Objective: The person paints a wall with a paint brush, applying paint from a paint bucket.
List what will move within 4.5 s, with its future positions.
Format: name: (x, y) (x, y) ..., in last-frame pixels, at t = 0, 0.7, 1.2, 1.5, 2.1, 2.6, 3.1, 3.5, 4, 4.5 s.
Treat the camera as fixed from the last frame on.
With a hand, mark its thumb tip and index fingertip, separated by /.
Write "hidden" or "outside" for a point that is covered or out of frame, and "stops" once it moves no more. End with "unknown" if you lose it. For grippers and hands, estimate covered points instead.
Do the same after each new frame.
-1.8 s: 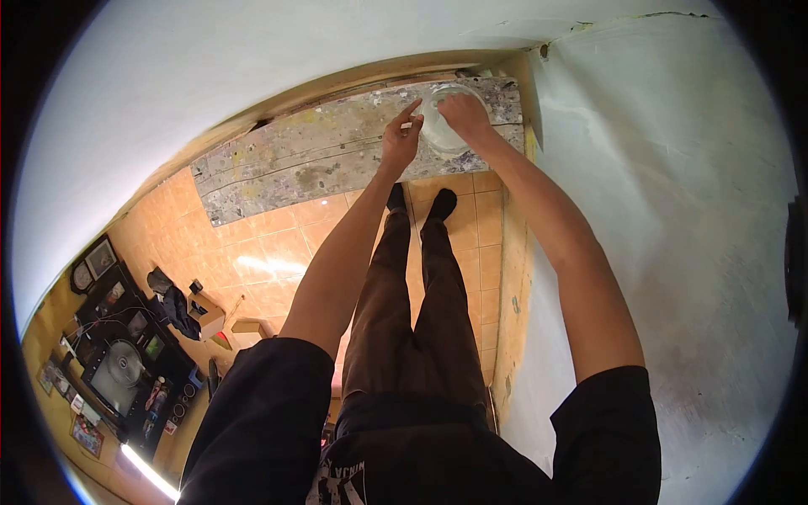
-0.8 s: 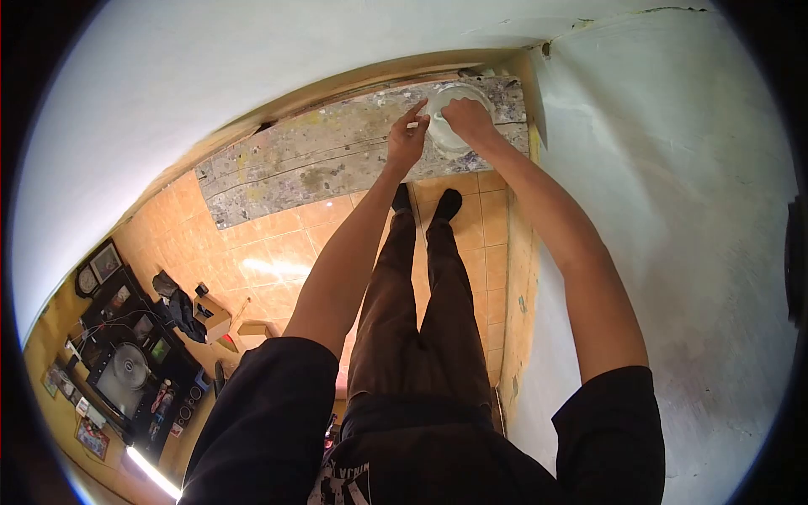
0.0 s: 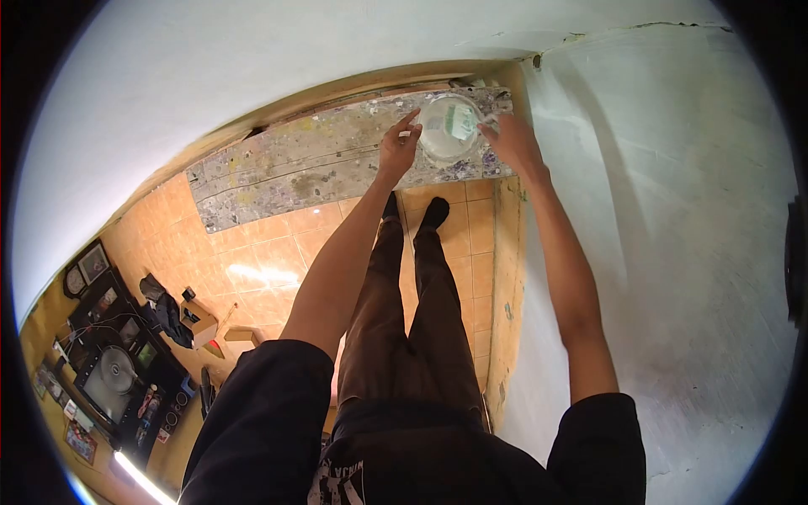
wide green paint brush: (470, 124) (470, 139) (470, 140) (472, 148) (479, 152) (601, 279) (606, 456) outside outside outside
left hand: (421, 127)/(418, 111) (423, 127)/(419, 110) (426, 127)/(422, 111) (426, 135)/(418, 119) (417, 177)/(417, 164) (510, 281)/(523, 252) (569, 451)/(583, 428) outside/(572, 497) outside outside
right hand: (482, 125)/(496, 128) (483, 156)/(493, 159) (482, 158)/(484, 168) (477, 171)/(476, 173) (483, 176)/(475, 193) (580, 324)/(550, 316) (582, 467)/(570, 458) outside outside outside

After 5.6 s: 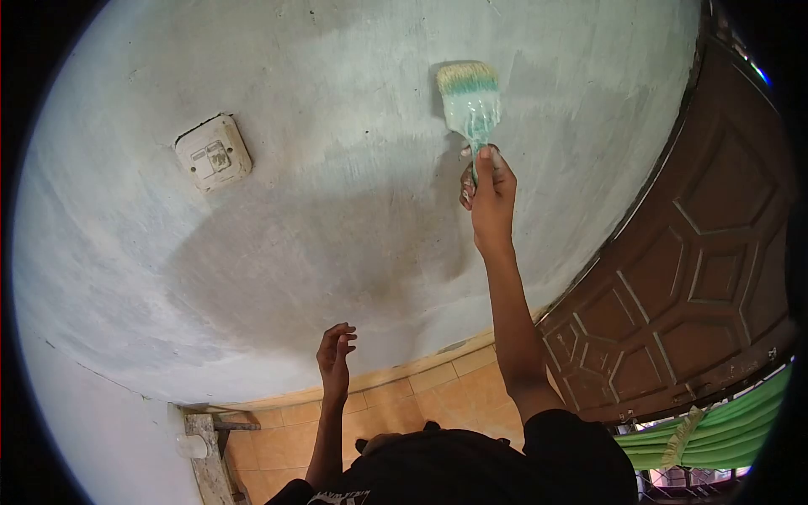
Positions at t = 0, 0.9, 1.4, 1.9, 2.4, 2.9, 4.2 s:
wide green paint brush: (473, 114) (461, 119) (458, 119) (463, 191) (465, 190) (454, 184) (466, 151)
left hand: (345, 335)/(348, 327) (357, 341)/(360, 332) (366, 341)/(369, 331) (380, 305)/(378, 283) (389, 70)/(389, 30) (377, 47)/(373, 4) (378, 57)/(366, 7)
right hand: (485, 147)/(464, 161) (470, 151)/(458, 178) (473, 146)/(458, 179) (471, 216)/(460, 245) (471, 212)/(461, 238) (463, 209)/(453, 234) (475, 177)/(467, 210)

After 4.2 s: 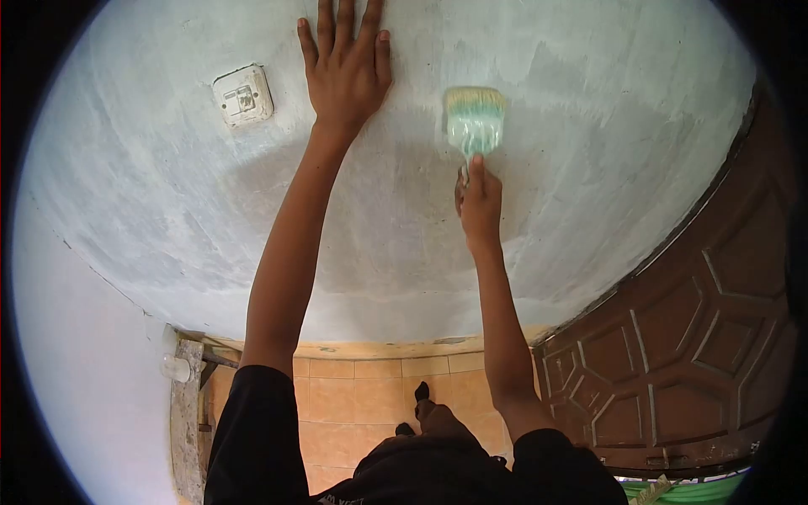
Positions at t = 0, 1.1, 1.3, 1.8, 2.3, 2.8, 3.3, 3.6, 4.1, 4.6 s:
wide green paint brush: (475, 131) (466, 157) (465, 169) (463, 147) (460, 153) (457, 172) (454, 211) (449, 206) (450, 193) (449, 205)
left hand: (385, 29)/outside (398, 102)/(378, 57) (398, 111)/(375, 65) (401, 111)/(376, 64) unknown
right hand: (478, 158)/(466, 190) (474, 178)/(463, 211) (468, 187)/(459, 218) (469, 167)/(460, 198) (466, 173)/(456, 204) (460, 195)/(453, 224) (455, 232)/(450, 255) (450, 223)/(446, 245) (451, 211)/(443, 233) (452, 225)/(447, 249)

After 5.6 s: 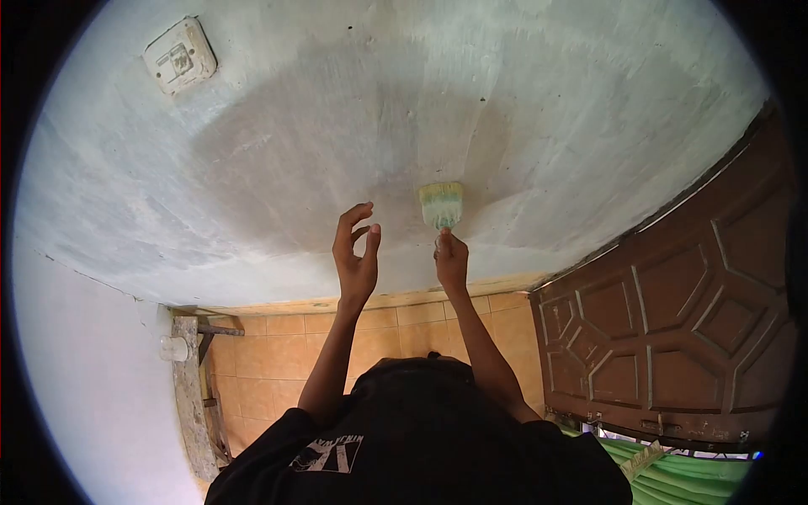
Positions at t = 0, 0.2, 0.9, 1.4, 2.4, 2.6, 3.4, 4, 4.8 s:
wide green paint brush: (442, 213) (455, 178) (441, 173) (446, 205) (437, 239) (438, 246) (458, 204) (479, 95) (438, 212)
left hand: (376, 227)/(371, 208) (368, 220)/(368, 206) (372, 231)/(374, 222) (376, 227)/(378, 217) (385, 240)/(386, 234) (391, 245)/(392, 239) (387, 241)/(389, 234) (393, 45)/outside (398, 47)/outside
right hand: (444, 230)/(443, 252) (452, 199)/(444, 225) (444, 194)/(439, 221) (450, 221)/(444, 248) (439, 247)/(437, 268) (440, 255)/(438, 275) (467, 227)/(458, 232) (484, 124)/(467, 149) (442, 230)/(439, 251)

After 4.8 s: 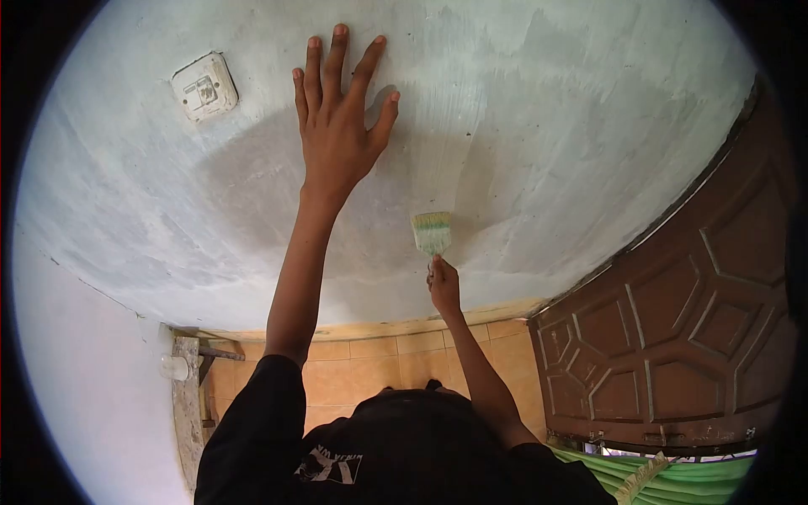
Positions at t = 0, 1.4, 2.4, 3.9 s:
wide green paint brush: (433, 239) (425, 274) stops
left hand: (392, 93)/(387, 45) (388, 299)/(388, 291) (385, 297)/(386, 291) (388, 281)/(388, 273)
right hand: (436, 255)/(434, 275) (425, 286)/(422, 302) (427, 280)/(425, 298) (432, 286)/(430, 304)

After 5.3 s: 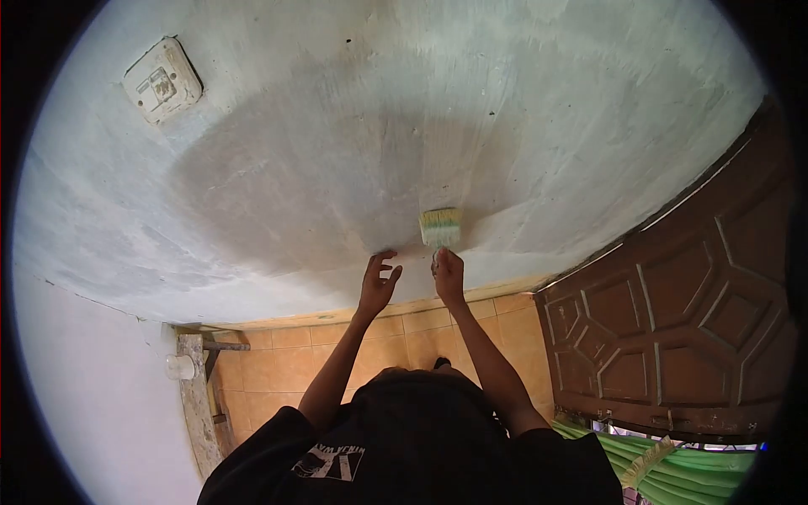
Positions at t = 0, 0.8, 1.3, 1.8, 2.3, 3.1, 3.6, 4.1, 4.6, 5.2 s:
wide green paint brush: (441, 235) (434, 272) (430, 275) (418, 277) (410, 274) (427, 270) (449, 241) (473, 152) (485, 155) (490, 158)
left hand: (401, 269)/(395, 254) (399, 279)/(397, 271) (397, 278)/(395, 271) (391, 278)/(390, 270) (383, 281)/(381, 273) (382, 283)/(382, 276) (403, 277)/(403, 271) (407, 237)/(407, 217) (416, 217)/(415, 195) (436, 219)/(436, 197)
right hand: (442, 249)/(440, 268) (436, 279)/(438, 298) (431, 283)/(433, 301) (420, 288)/(423, 306) (409, 286)/(409, 304) (429, 284)/(425, 301) (449, 259)/(442, 279) (476, 180)/(463, 205) (488, 184)/(474, 206) (498, 184)/(489, 215)

